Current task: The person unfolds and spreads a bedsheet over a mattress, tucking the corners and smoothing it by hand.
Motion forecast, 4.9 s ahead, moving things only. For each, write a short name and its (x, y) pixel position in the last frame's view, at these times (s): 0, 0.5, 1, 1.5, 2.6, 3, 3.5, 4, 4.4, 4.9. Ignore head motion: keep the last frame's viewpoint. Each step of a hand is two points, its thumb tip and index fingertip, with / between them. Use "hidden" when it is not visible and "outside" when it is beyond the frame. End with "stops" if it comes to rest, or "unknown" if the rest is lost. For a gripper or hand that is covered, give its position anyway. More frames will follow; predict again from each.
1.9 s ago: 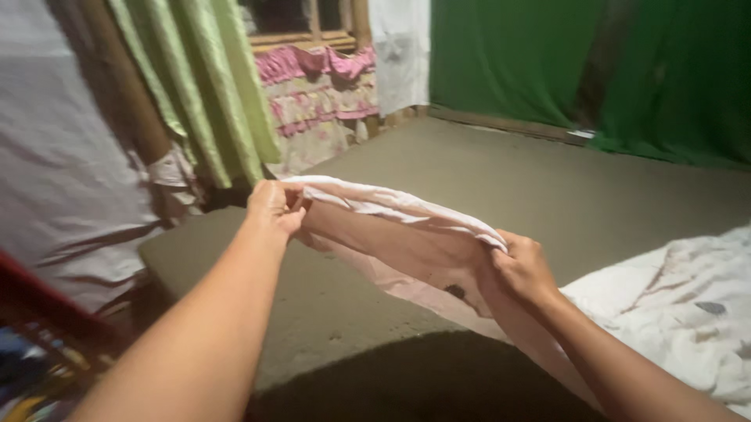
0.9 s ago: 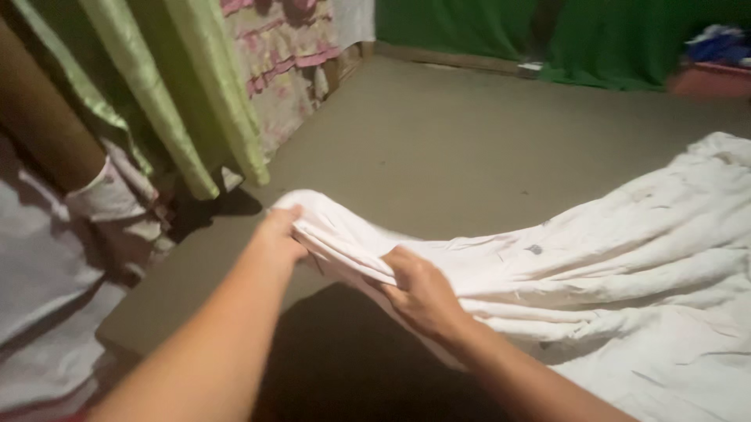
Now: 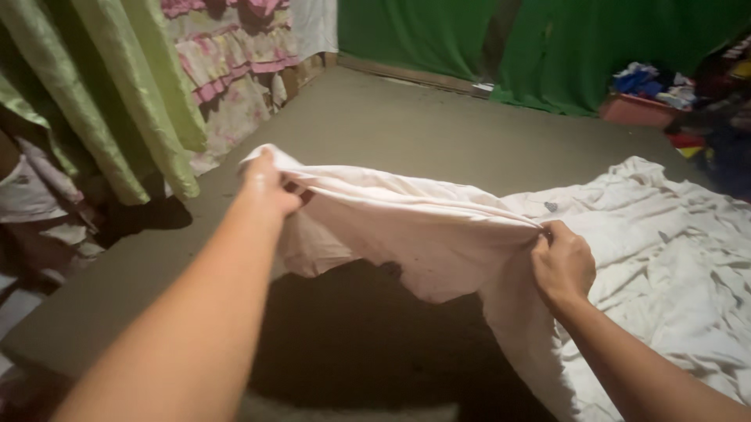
white bedsheet with gray circle prints: (587, 264) (549, 263) (536, 262) (433, 302) (367, 302) (290, 253) (210, 292) (257, 320) (252, 323) (277, 317)
left hand: (266, 150)/(284, 156) (350, 179)/(361, 164) (323, 170)/(336, 173) (264, 209)/(266, 186) (183, 237)/(183, 221) (31, 265)/(17, 261) outside (78, 333)/(101, 340) (71, 286)/(79, 264) (131, 343)/(135, 335)
right hand: (544, 238)/(543, 231) (414, 189)/(396, 186) (418, 211)/(409, 217) (333, 229)/(308, 221) (267, 232)/(272, 218) (268, 169)/(267, 174) (148, 176)/(141, 173) (229, 263)/(227, 260) (206, 285)/(201, 263) (244, 278)/(239, 269)

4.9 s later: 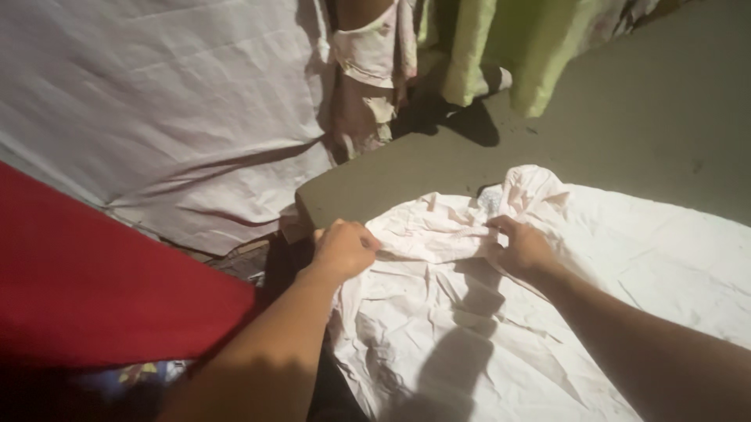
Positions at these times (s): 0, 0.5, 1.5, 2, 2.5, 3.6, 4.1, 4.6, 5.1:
white bedsheet with gray circle prints: (516, 322) (479, 303) (418, 269) (417, 263) (432, 262) (445, 260) (438, 253) (423, 249) (420, 256)
left hand: (371, 250)/(376, 243) (313, 198)/(311, 199) (263, 194)/(257, 203) (318, 191)/(309, 187) (287, 167)/(288, 172) (296, 208)/(292, 206) (289, 212)/(286, 210) (275, 199)/(274, 205) (294, 221)/(292, 216)
right hand: (495, 246)/(492, 229) (435, 161)/(446, 155) (358, 158)/(356, 141) (363, 166)/(357, 147) (425, 164)/(431, 159) (354, 195)/(353, 182) (346, 165)/(345, 160) (348, 148)/(348, 147) (336, 161)/(344, 159)

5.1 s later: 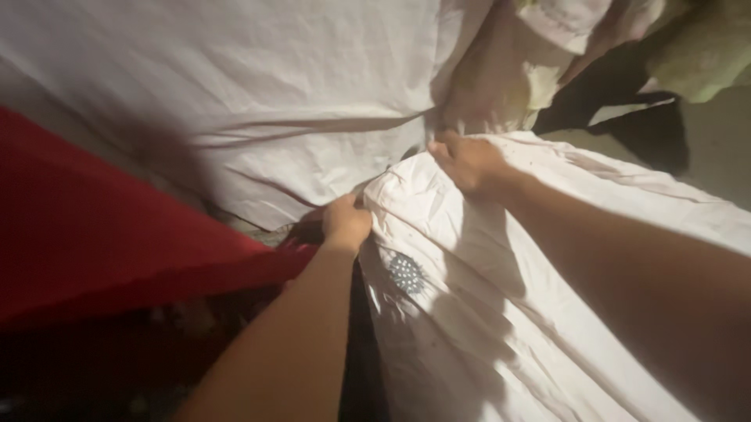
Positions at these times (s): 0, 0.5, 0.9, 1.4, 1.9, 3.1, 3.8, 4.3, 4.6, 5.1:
white bedsheet with gray circle prints: (516, 299) outside stops
left hand: (365, 209)/(362, 201) (471, 200)/(438, 157) (723, 286)/(705, 199) outside unknown
right hand: (437, 148)/(445, 147) (595, 269)/(623, 219) outside unknown

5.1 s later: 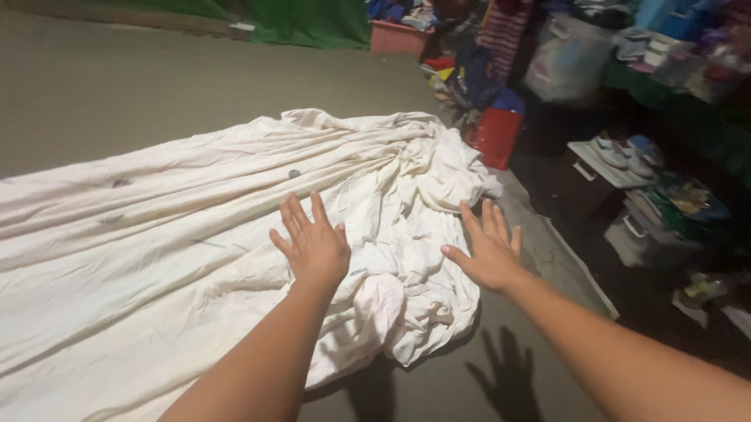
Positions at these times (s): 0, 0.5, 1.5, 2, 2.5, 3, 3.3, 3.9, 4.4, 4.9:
white bedsheet with gray circle prints: (229, 252) (229, 252) (276, 270) (361, 281) (340, 282) (346, 279) (356, 277) (382, 278) (358, 283) (322, 273)
left hand: (341, 227)/(310, 193) (305, 279)/(270, 250) (391, 332)/(373, 317) (484, 319)/(477, 308) (507, 285)/(506, 283) (499, 331)/(477, 332) (492, 304)/(474, 315) (512, 286)/(493, 292) (515, 283)/(503, 288) (506, 305)/(493, 312)
right hand: (443, 251)/(463, 203) (416, 281)/(428, 234) (521, 270)/(514, 268) (539, 315)/(518, 285) (542, 295)/(535, 284) (553, 291)/(546, 278) (540, 328)/(524, 308) (553, 273)/(548, 269) (524, 313)/(515, 325) (529, 308)/(534, 296)

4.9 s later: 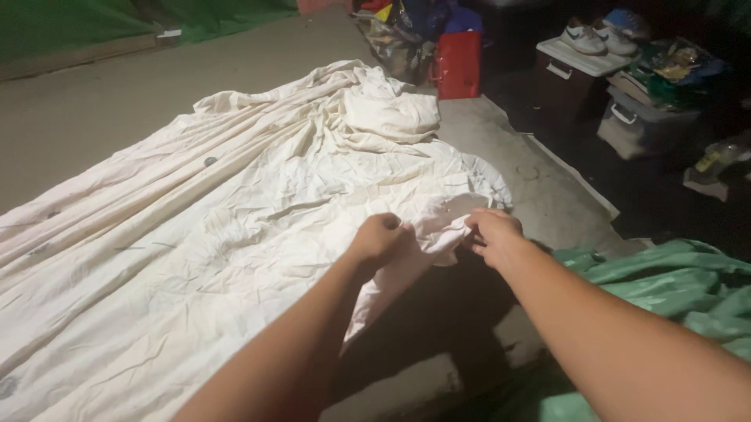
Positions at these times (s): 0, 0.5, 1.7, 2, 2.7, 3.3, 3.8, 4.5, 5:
white bedsheet with gray circle prints: (223, 240) (264, 235) (297, 276) (277, 274) (289, 271) (279, 276) (275, 261) (297, 185) (297, 185)
left hand: (410, 226)/(406, 236) (477, 271)/(469, 274) (541, 361)/(531, 353) (505, 329)/(494, 314) (541, 299)/(530, 282) (449, 301)/(434, 298) (423, 259)/(414, 254) (421, 219)/(395, 186) (393, 151)/(364, 112)
right hand: (467, 225)/(475, 211) (559, 244)/(560, 228) (621, 328)/(613, 325) (556, 310)/(552, 301) (570, 271)/(570, 264) (541, 257)/(543, 256) (521, 258)/(520, 247) (512, 206)/(535, 162) (477, 150)/(508, 98)

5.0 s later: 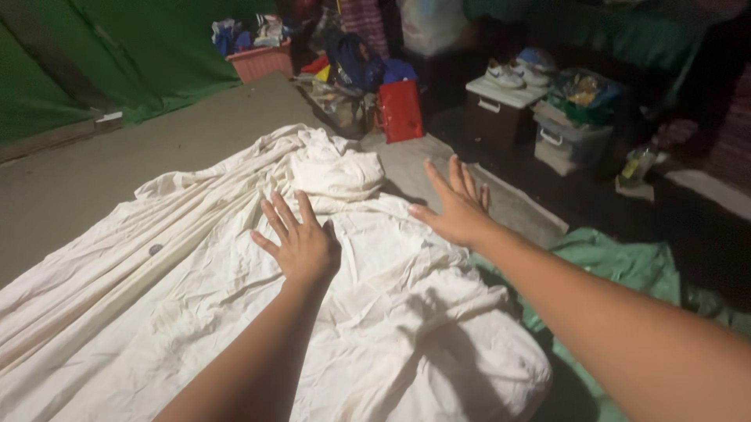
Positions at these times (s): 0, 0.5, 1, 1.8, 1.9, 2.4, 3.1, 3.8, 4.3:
left hand: (331, 226)/(297, 194) (369, 189)/(332, 162) (435, 161)/(402, 136) (495, 102)/(469, 67) (497, 91)/(471, 56) (458, 58)/(435, 28) (320, 73)/(294, 52) (283, 78)/(256, 60) (252, 125)/(221, 113)
right hand: (411, 214)/(430, 162) (441, 174)/(446, 120) (514, 126)/(518, 69) (566, 79)/(583, 22) (565, 75)/(585, 17) (522, 51)/(540, 2) (361, 53)/(362, 15) (311, 57)/(298, 27) (276, 98)/(253, 78)

